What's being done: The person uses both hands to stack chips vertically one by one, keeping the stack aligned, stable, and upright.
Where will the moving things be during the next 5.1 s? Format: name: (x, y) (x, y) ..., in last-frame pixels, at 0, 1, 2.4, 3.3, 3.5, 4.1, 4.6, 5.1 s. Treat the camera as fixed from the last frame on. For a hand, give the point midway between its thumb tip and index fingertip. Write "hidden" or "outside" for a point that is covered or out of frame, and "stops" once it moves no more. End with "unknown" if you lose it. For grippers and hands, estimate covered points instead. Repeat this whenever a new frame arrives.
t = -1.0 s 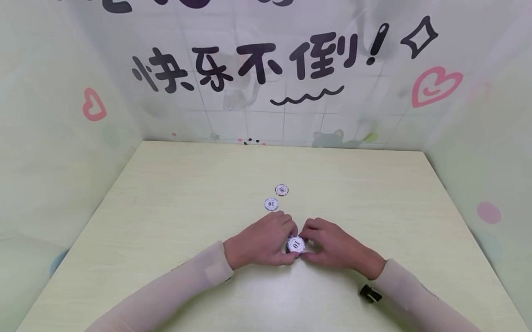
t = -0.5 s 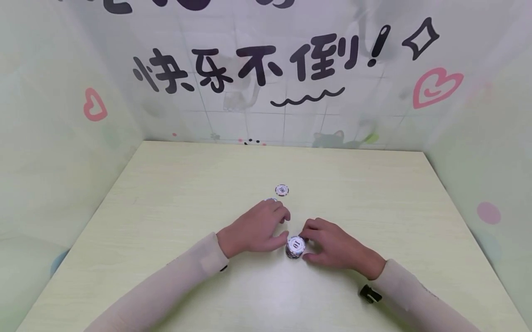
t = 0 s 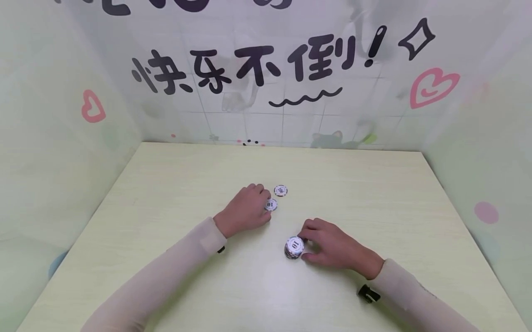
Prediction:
white poker chip marked 10: (271, 205) (270, 206) (272, 210) (283, 220) (285, 223) (293, 238) (296, 244) (295, 245)
left hand: (260, 206) (258, 209) (262, 211) (273, 222) (275, 225) (283, 239) (284, 244) (285, 246)

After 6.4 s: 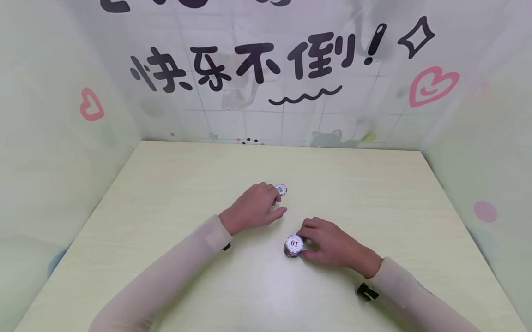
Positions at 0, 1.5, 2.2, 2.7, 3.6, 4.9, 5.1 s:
white poker chip marked 100: (281, 189) (280, 190) (277, 194) (276, 198) (277, 207) (289, 232) (291, 238)
left hand: (273, 206) (268, 191) (264, 197) (265, 200) (267, 210) (279, 235) (281, 240)

